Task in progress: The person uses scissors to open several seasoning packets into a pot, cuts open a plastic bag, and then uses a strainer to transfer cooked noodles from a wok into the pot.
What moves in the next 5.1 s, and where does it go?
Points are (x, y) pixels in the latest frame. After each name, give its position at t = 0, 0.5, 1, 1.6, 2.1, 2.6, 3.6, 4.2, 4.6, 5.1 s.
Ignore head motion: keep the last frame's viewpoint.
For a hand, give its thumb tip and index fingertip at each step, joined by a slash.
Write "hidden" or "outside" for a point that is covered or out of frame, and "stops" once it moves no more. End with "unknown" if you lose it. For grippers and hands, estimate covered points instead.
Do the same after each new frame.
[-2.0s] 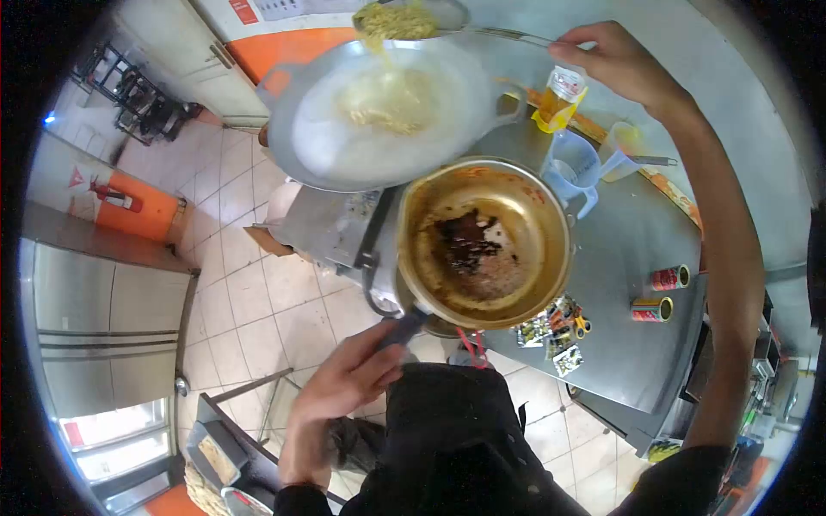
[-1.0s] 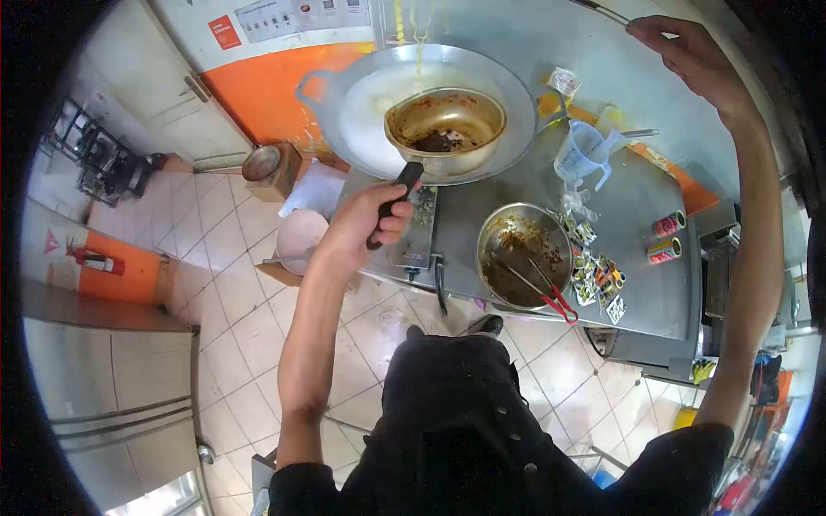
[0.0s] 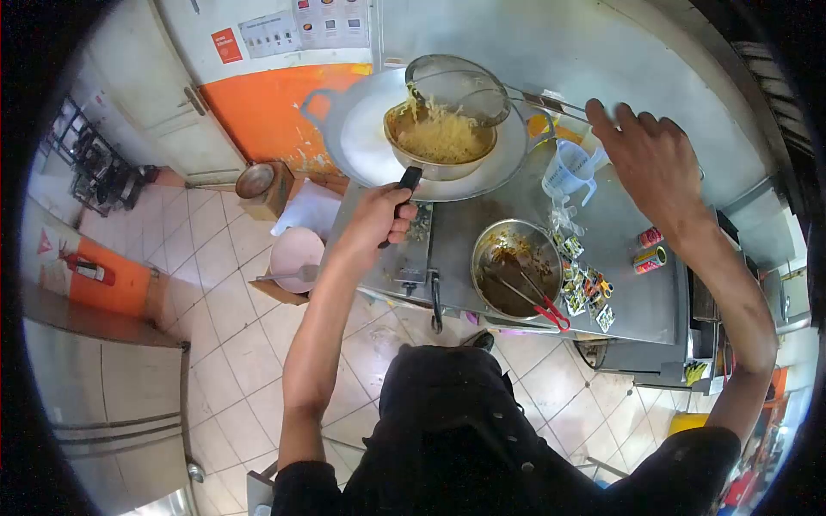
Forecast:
metal saucepan with black handle: (440, 141) (435, 128) (440, 139) (445, 183) (418, 140) (340, 119) (318, 124) (288, 136) (295, 136) (296, 138)
wire mesh strainer: (458, 90) (473, 34) (468, 86) (429, 86) (460, 49) (494, 82) (446, 88) (413, 102) (416, 99) (433, 89)
first batch of cooked noodles: (439, 137) (429, 138) (439, 149) (438, 188) (415, 149) (344, 127) (326, 133) (296, 142) (302, 142) (303, 145)
second batch of cooked noodles: hidden hidden hidden hidden hidden hidden hidden (392, 114) (396, 115) (413, 99)
left hand: (408, 189)/(418, 188) (399, 203)/(406, 198) (367, 206)/(383, 200) (365, 222)/(378, 220) (363, 202)/(370, 201) (304, 201)/(308, 202) (283, 212)/(293, 199) (261, 227)/(271, 215) (264, 225)/(276, 213) (266, 228)/(279, 214)
right hand: (615, 132)/(602, 105) (635, 119)/(642, 104) (573, 139)/(579, 132) (549, 134)/(550, 130) (585, 111)/(593, 105) (550, 119)/(558, 111) (492, 108)/(493, 105) (478, 122)/(484, 116) (483, 111)/(495, 113) (500, 105)/(509, 102)

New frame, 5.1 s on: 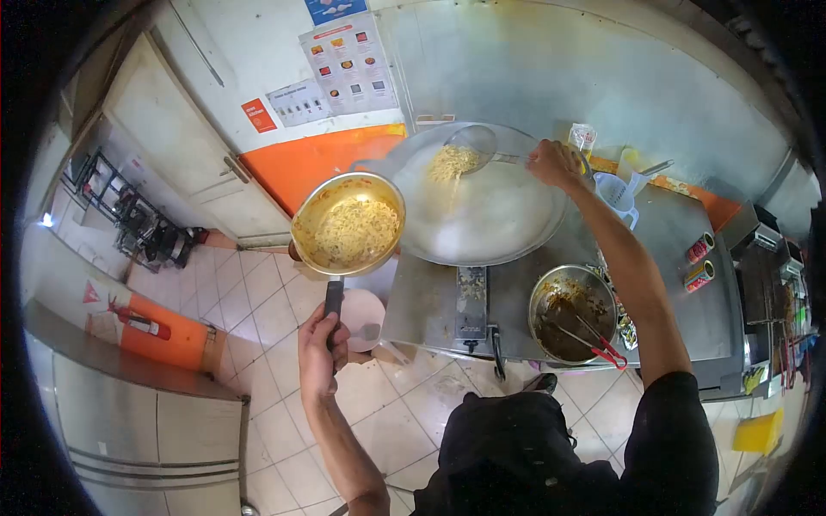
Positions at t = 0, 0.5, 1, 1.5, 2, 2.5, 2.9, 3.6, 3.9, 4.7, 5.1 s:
metal saucepan with black handle: (348, 224) (356, 222) (354, 223) (343, 231) (350, 233) (359, 236) (368, 233) (432, 195) (458, 177) (448, 187) (454, 185)
wire mesh strainer: (469, 150) (485, 144) (467, 156) (444, 136) (450, 110) (466, 116) (472, 88) (483, 36) (487, 39) (478, 146) (465, 122)
first batch of cooked noodles: (356, 231) (364, 229) (362, 230) (350, 240) (358, 241) (366, 244) (377, 242) (436, 199) (461, 181) (441, 197) (453, 193)
second batch of cooked noodles: (452, 163) (465, 158) (448, 164) (420, 140) (423, 114) (439, 119) (445, 91) (446, 42) (449, 46) (470, 179) hidden
left hand: (332, 312)/(342, 296) (338, 309)/(344, 308) (335, 310)/(343, 307) (329, 319)/(336, 306) (335, 320)/(343, 306) (342, 322)/(348, 320) (349, 312)/(352, 317) (409, 245)/(413, 251) (441, 213)/(445, 220) (435, 254)/(443, 251) (441, 263)/(443, 253)
right hand: (535, 157)/(542, 151) (543, 156)/(551, 148) (527, 171)/(535, 169) (514, 157)/(518, 156) (531, 134)/(531, 130) (538, 147)/(538, 139) (554, 123)/(556, 123) (587, 70)/(595, 76) (606, 75)/(609, 82) (614, 184)/(610, 158) (628, 179)/(624, 154)

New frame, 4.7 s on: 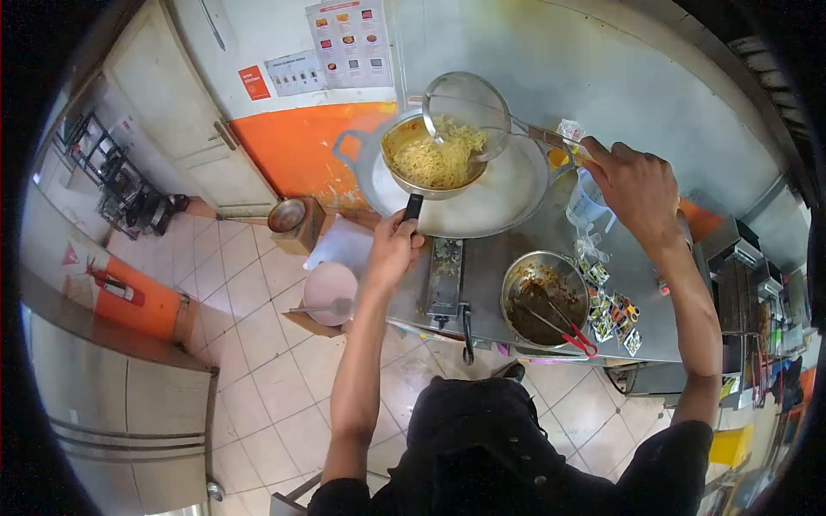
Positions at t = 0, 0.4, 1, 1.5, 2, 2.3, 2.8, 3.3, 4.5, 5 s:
metal saucepan with black handle: (434, 155) (439, 154) (425, 143) (369, 176) (307, 238) (291, 262) (308, 266) (309, 265) (315, 276) (316, 276)
wire mesh strainer: (466, 116) (457, 92) (467, 71) (506, 155) (482, 182) (455, 181) (482, 166) (467, 178) (519, 146) (511, 155)
first batch of cooked noodles: (426, 164) (438, 162) (425, 149) (375, 185) (314, 244) (298, 269) (315, 270) (318, 270) (324, 280) (326, 280)
left hand: (415, 217)/(422, 216) (419, 227)/(422, 219) (421, 230)/(419, 212) (353, 269)/(355, 254) (308, 330)/(311, 325) (299, 352)/(302, 346) (311, 349)/(313, 338) (312, 350)/(314, 341) (318, 360)/(321, 349) (319, 360)/(322, 350)
right hand: (594, 163)/(591, 140) (607, 159)/(605, 136) (602, 165)/(608, 143) (593, 181)/(596, 166) (530, 174)/(535, 169) (520, 176)/(529, 170) (551, 163)/(556, 158) (531, 179)/(529, 183) (570, 143)/(572, 138) (542, 148)/(544, 142)

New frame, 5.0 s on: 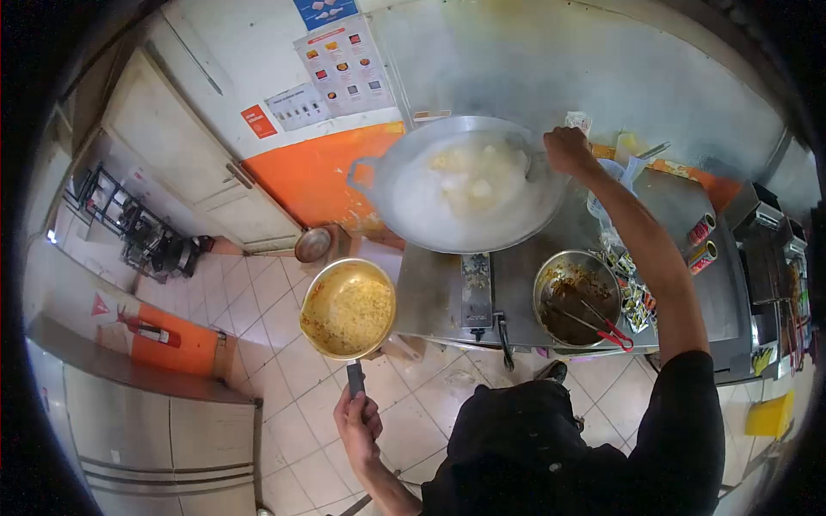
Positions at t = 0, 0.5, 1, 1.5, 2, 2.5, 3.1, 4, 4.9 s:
metal saucepan with black handle: (348, 310) (346, 315) (354, 312) (349, 306) (354, 304) (347, 315) (361, 307) (374, 303) (373, 284)
wire mesh strainer: (523, 160) (480, 195) (478, 173) (495, 159) (447, 127) (459, 110) (491, 104) (519, 125) (557, 286)
first batch of cooked noodles: (359, 312) (355, 320) (364, 315) (359, 310) (363, 307) (355, 319) (370, 311) (382, 305) (380, 285)
left hand: (360, 389)/(363, 379) (360, 394)/(362, 382) (367, 392)/(370, 381) (364, 386)/(365, 376) (365, 382)/(367, 380) (361, 391)/(362, 382) (372, 385)/(373, 374) (375, 378)/(377, 371) (370, 359)/(373, 351)
right hand: (552, 148)/(553, 142) (542, 182)/(547, 172) (545, 149)/(541, 140) (600, 181)/(587, 157) (530, 219)/(535, 209) (501, 202)/(509, 213) (575, 204)/(584, 201) (607, 217)/(612, 211) (613, 343)/(624, 332)

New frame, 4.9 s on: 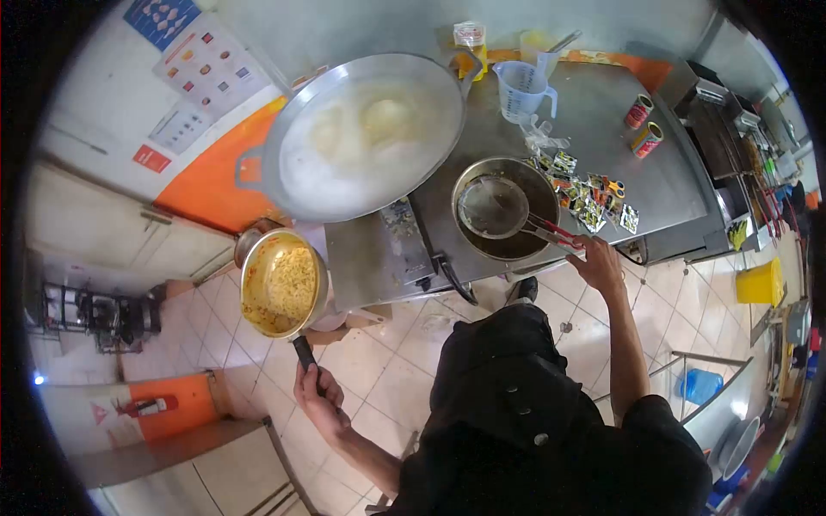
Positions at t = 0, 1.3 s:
metal saucepan with black handle: (284, 284) (297, 327)
first batch of cooked noodles: (292, 281) (307, 325)
left hand: (311, 361)/(312, 351) (336, 403)/(333, 390)
right hand: (571, 255)/(579, 240) (414, 293)/(424, 300)

